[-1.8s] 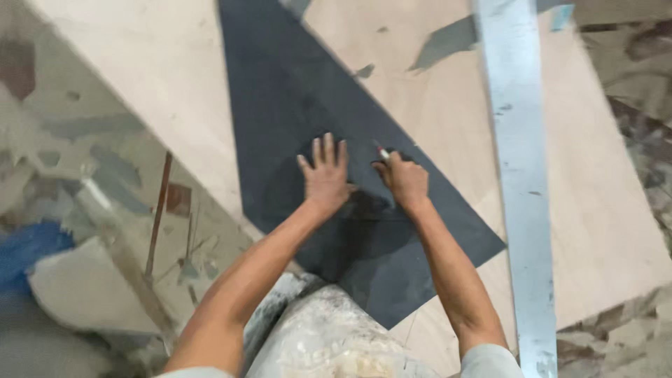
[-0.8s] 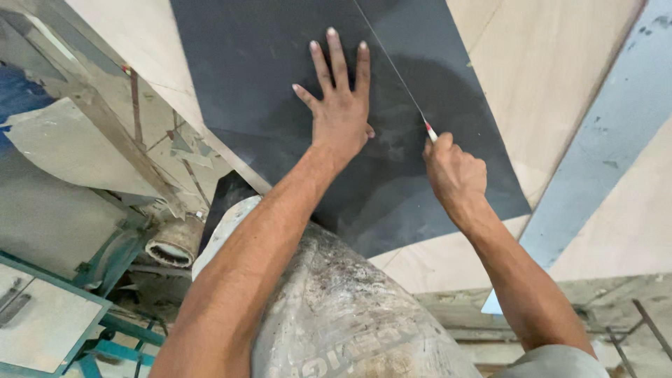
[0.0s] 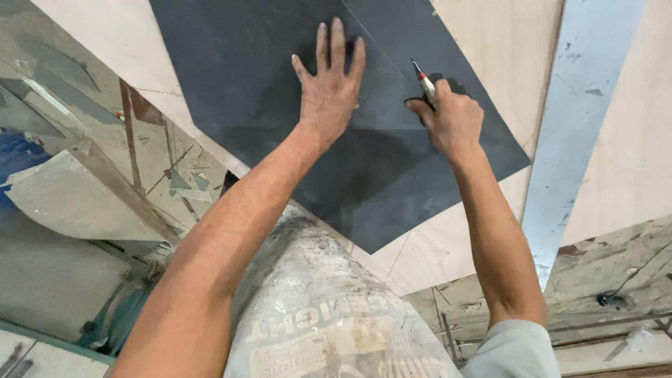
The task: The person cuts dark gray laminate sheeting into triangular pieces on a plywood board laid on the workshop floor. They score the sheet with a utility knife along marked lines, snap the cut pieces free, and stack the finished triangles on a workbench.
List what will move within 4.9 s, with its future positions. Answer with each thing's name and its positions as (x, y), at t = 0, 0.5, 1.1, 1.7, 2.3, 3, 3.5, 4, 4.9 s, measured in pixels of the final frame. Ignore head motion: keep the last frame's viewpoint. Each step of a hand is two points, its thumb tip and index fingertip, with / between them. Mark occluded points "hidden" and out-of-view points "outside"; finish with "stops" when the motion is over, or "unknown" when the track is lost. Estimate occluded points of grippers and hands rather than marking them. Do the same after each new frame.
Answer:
red and white utility knife: (426, 85) (425, 84) (421, 90) (468, 140) (413, 142) (392, 113) (389, 117) stops
left hand: (354, 101)/(362, 38) (358, 87)/(403, 78) (370, 86)/(406, 76) (355, 87)/(395, 79) (366, 74)/(405, 99) (339, 57)/(396, 92) (327, 56)/(389, 94) stops
right hand: (406, 103)/(437, 101) (414, 93)/(437, 98) (421, 101)/(440, 110) (459, 140)/(468, 156) (410, 141)/(392, 149) (388, 110)/(368, 116) stops

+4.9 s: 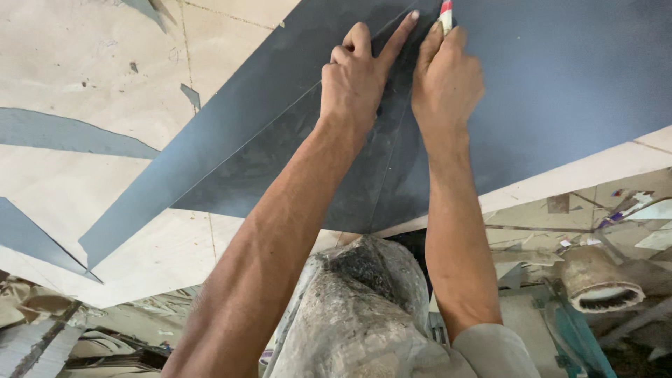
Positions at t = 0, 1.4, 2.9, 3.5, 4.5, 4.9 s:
red and white utility knife: (446, 17) (418, 108) (416, 88) (383, 202) (455, 228) (531, 177)
large dark gray laminate sheet: (404, 105) (404, 105) (404, 105) (404, 105) (417, 114) (408, 88)
left hand: (352, 88)/(411, 12) (356, 90)/(407, 20) (354, 154)/(385, 90) (350, 153)/(381, 102) (358, 138)/(398, 95) (358, 154)/(399, 99)
right hand: (435, 25)/(441, 48) (404, 115)/(420, 124) (409, 99)/(416, 107) (376, 203)/(386, 212) (451, 199)/(463, 196) (555, 153)/(553, 151)

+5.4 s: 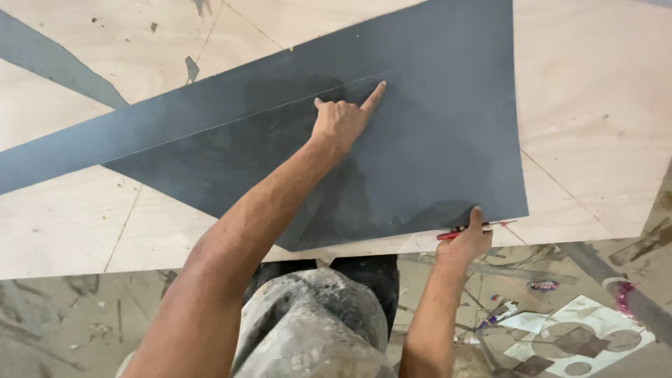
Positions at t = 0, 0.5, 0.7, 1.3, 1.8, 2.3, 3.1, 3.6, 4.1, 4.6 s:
red and white utility knife: (462, 232) (463, 291) (476, 289) (464, 67) (408, 10) (413, 29) (392, 16) (378, 18) (292, 48) (295, 41)
large dark gray laminate sheet: (362, 131) (383, 135) (381, 135) (323, 135) (323, 135) (319, 129) (320, 124) (312, 131) (291, 137) (275, 141)
left hand: (339, 133)/(377, 83) (344, 125)/(385, 72) (344, 126)/(386, 74) (363, 126)/(374, 103) (373, 117)/(379, 99) (376, 114)/(384, 94) (376, 120)/(386, 93) (377, 116)/(384, 92) (379, 111)/(385, 90) (276, 130)/(267, 110)
right hand: (478, 209)/(481, 213) (432, 248)/(446, 241) (447, 248)/(465, 246) (448, 68)/(453, 62) (393, 61)/outside (378, 62)/(409, 16) (387, 64)/(370, 11) (363, 60)/outside (294, 90)/(266, 34) (302, 84)/(282, 33)

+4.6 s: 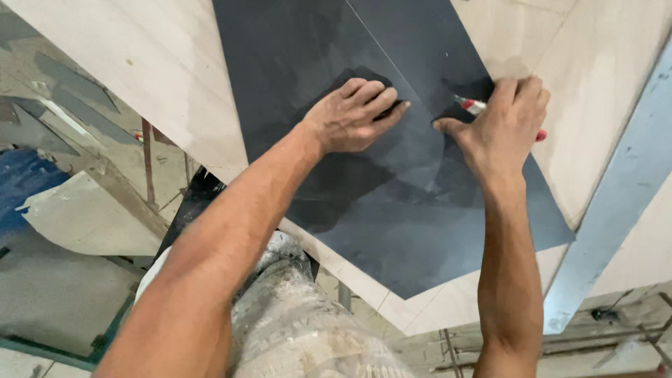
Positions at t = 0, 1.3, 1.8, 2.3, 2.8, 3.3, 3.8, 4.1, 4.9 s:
red and white utility knife: (488, 113) (401, 10) (541, 159) (517, 202) (531, 207) (525, 215) (557, 237) (331, 226) (296, 344)
large dark gray laminate sheet: (378, 142) (346, 96) (372, 111) (406, 165) (413, 176) (419, 185) (485, 251) hidden hidden
dark gray laminate triangle: hidden hidden hidden hidden hidden hidden (352, 141) (327, 102) (351, 216)
left hand: (380, 121)/(403, 105) (401, 111)/(406, 79) (387, 114)/(405, 99) (368, 116)/(387, 111) (356, 111)/(381, 107) (351, 112)/(376, 108) (356, 110)/(383, 101) (373, 109)/(399, 94) (189, 29)/outside
right hand: (438, 125)/(496, 96) (382, 15)/outside (520, 144)/(541, 134) (478, 188)/(532, 173) (485, 208)/(544, 183) (485, 205)/(531, 208) (543, 210)/(553, 213) (353, 203)/(361, 191) (360, 280)/(375, 283)

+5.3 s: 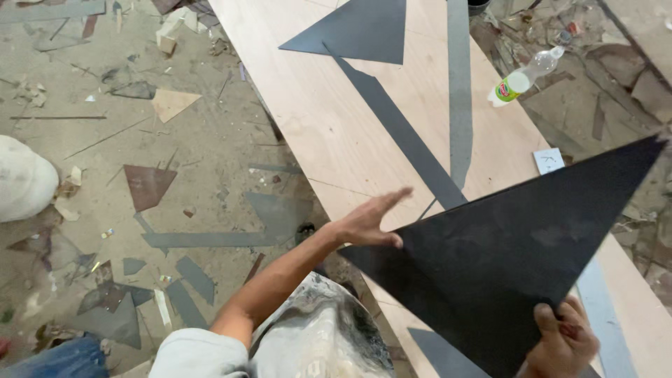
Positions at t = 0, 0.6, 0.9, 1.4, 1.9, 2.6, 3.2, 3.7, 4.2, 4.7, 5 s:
red and white utility knife: (480, 289) (451, 197) (346, 245) (337, 236) (361, 152) (356, 165) hidden hidden hidden hidden hidden
dark gray laminate triangle: (509, 252) (398, 90) (364, 28) (363, 37) (365, 33) (324, 76) outside (104, 5) outside outside outside
dark gray laminate triangle: (362, 31) (362, 31) hidden hidden hidden (307, 19) outside outside outside outside outside
left hand: (400, 242)/(404, 198) (356, 89)/(356, 93) (357, 14)/(354, 19) (319, 86)/(307, 43) (320, 89)/(307, 53) (302, 131)/(278, 119) (173, 54)/(182, 53) outside outside outside outside
right hand: (542, 305)/(542, 312) (488, 189)/(477, 195) (376, 233)/(364, 240) (359, 227)/(353, 234) (357, 165)/(369, 167) (318, 100)/(328, 98) outside (164, 27)/(177, 38) outside outside outside

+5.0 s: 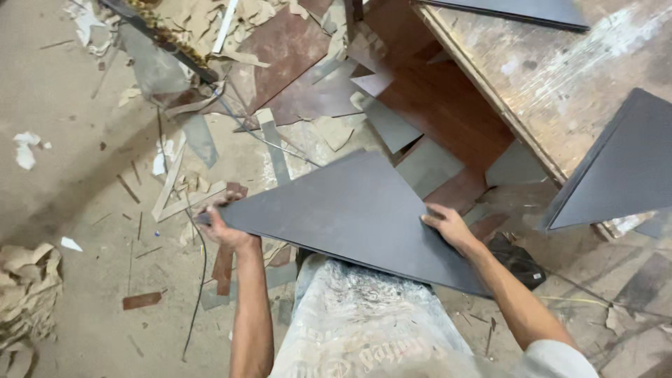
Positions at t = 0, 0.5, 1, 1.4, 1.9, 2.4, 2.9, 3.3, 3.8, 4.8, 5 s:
dark gray laminate triangle: (352, 218) (431, 48) (465, 18) outside outside outside outside outside outside stops
dark gray laminate triangle: (355, 220) (437, 48) (469, 21) outside outside outside outside outside outside stops
stack of gray laminate triangles: (514, 8) (514, 8) (514, 8) (453, 63) (444, 39) (446, 27) (430, 13) (433, 12) outside outside outside
dark gray laminate triangle: (625, 168) (625, 168) (625, 168) (625, 168) (625, 168) (625, 168) (625, 168) (628, 195) (632, 186) (417, 367) outside
left hand: (209, 210)/(204, 207) (288, 48)/(292, 41) (322, 17)/outside outside (351, 29)/outside (353, 26)/outside (338, 31)/outside (344, 31)/outside (351, 22)/outside (386, 237)/(397, 231) (381, 316)/(381, 315)
right hand: (423, 220)/(423, 209) (519, 51)/(532, 45) (548, 20)/(559, 17) (557, 49)/(549, 56) (549, 27)/(552, 48) outside outside (571, 230)/(576, 258) (580, 229)/(579, 241) (379, 293)/(385, 296) (380, 335)/(384, 333)

